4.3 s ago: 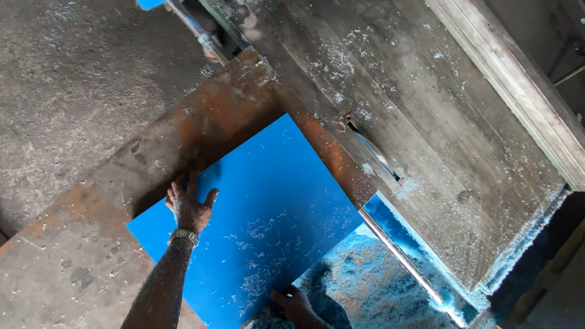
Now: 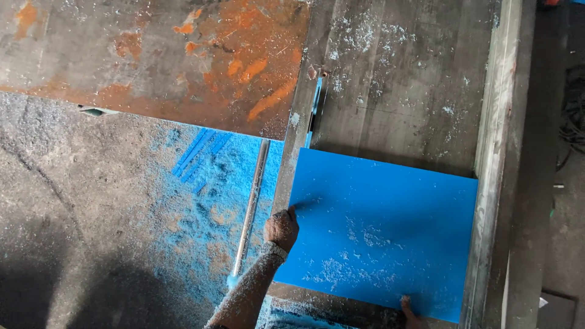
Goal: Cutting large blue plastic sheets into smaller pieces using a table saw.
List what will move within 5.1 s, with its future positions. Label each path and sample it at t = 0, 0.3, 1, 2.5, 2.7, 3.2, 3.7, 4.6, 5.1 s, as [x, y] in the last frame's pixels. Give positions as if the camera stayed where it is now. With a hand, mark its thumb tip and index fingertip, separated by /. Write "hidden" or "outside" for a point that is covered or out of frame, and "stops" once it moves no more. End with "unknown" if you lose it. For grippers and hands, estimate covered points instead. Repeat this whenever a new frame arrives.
blue rectangular plastic sheet: [377, 233] [381, 230] [375, 209] [373, 206] [375, 205] [376, 200] [377, 193] [383, 179] [386, 165]
left hand: [292, 208]/[289, 223] [296, 216]/[287, 214] [351, 270]/[360, 232] [349, 270]/[358, 230] [349, 268]/[359, 228] [352, 261]/[364, 222] [352, 253]/[364, 219] [358, 249]/[372, 204] [363, 240]/[375, 193]

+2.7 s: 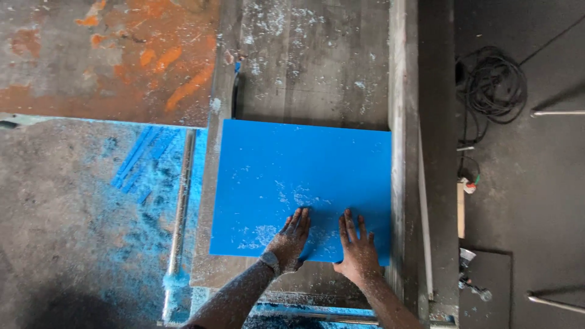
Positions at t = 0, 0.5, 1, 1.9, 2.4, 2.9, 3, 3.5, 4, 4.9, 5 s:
blue rectangular plastic sheet: [303, 192] [304, 187] [304, 180] [306, 166] [306, 151] [302, 140] [301, 139] [302, 119] [304, 84] [313, 1] [315, 0]
left hand: [300, 259]/[305, 219] [302, 251]/[308, 211] [300, 244]/[309, 209] [305, 239]/[313, 193] [309, 229]/[315, 181] [310, 192]/[312, 173] [306, 195]/[309, 173] [302, 198]/[309, 153] [305, 172]/[313, 125] [313, 89]/[322, 44] [318, 75]/[322, 44]
right hand: [333, 266]/[341, 217] [335, 260]/[342, 210] [335, 254]/[343, 205] [337, 243]/[346, 191] [339, 231]/[347, 179] [338, 218]/[344, 170] [337, 216]/[344, 168] [337, 202]/[344, 151] [338, 172]/[347, 123] [339, 202]/[352, 180] [339, 201]/[351, 179]

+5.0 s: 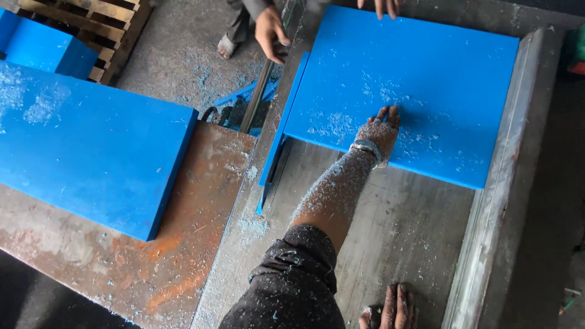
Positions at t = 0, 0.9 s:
blue rectangular plastic sheet: [404, 93] [421, 100]
left hand: [382, 153]/[396, 120] outside
right hand: [370, 310]/[390, 288] [375, 311]/[395, 302]

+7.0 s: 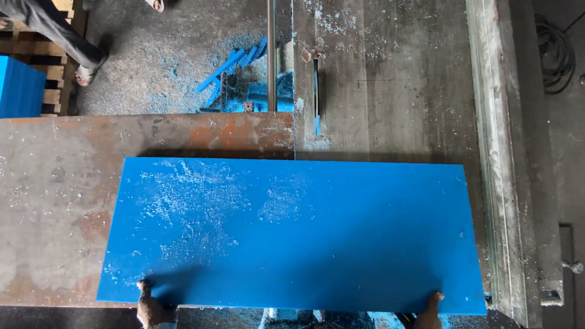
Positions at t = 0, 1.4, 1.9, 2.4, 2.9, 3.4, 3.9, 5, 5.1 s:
long blue plastic sheet: [292, 233] [314, 215] [292, 211] [283, 213] [307, 210] [266, 214] [316, 210] [321, 198] [321, 198]
left hand: [142, 307]/[156, 305] [161, 261]/[176, 260] [165, 268]/[182, 271] unknown
right hand: [443, 294]/[430, 292] [451, 266]/[433, 269] [437, 257]/[417, 272] [439, 257]/[414, 269] [458, 268]/[440, 285] [447, 270]/[431, 282] [403, 280]/[422, 245] [397, 273]/[412, 220] [397, 271]/[413, 221]

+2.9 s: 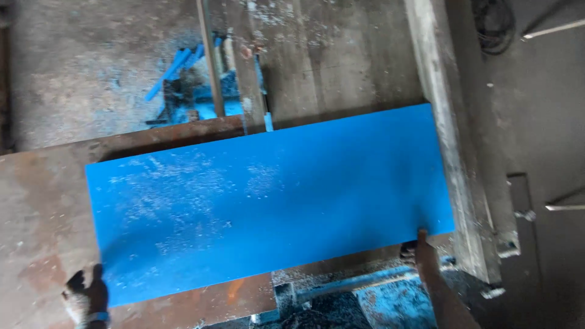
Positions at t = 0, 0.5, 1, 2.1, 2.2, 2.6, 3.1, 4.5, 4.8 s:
long blue plastic sheet: [272, 201] [232, 212] [276, 200] [280, 188] [279, 188] [277, 184] [256, 185] [275, 146] [275, 138]
left hand: [98, 267]/[80, 276] [146, 225]/[135, 227] [209, 269]/[178, 233] [212, 275]/[194, 226] [211, 274]/[193, 226] [209, 271]/[193, 222] [204, 267]/[186, 217] [203, 235]/[186, 186] [202, 226]/[184, 177]
right hand: [421, 231]/[407, 250] [411, 235]/[399, 249] [369, 251]/[381, 215] [362, 246]/[368, 194] [361, 244]/[368, 195] [361, 241]/[369, 190] [355, 234]/[363, 184] [360, 206]/[365, 153] [361, 197]/[366, 145]

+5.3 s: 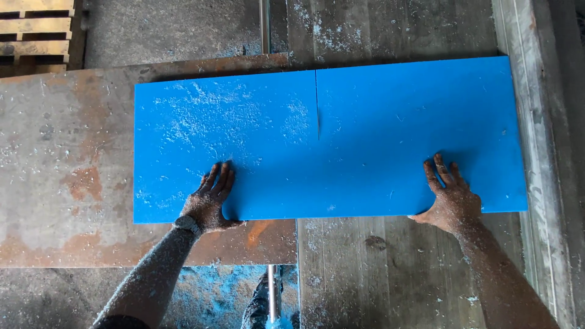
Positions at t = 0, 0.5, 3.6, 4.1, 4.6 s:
long blue plastic sheet: [327, 143] [328, 123] [245, 60] [236, 88] [226, 138]
left hand: [242, 222]/[230, 173] [242, 205]/[231, 153] [232, 71]/[228, 65] [224, 42]/[215, 19] [216, 94]/[210, 69]
right hand: [413, 219]/[426, 162] [413, 200]/[428, 141] unknown

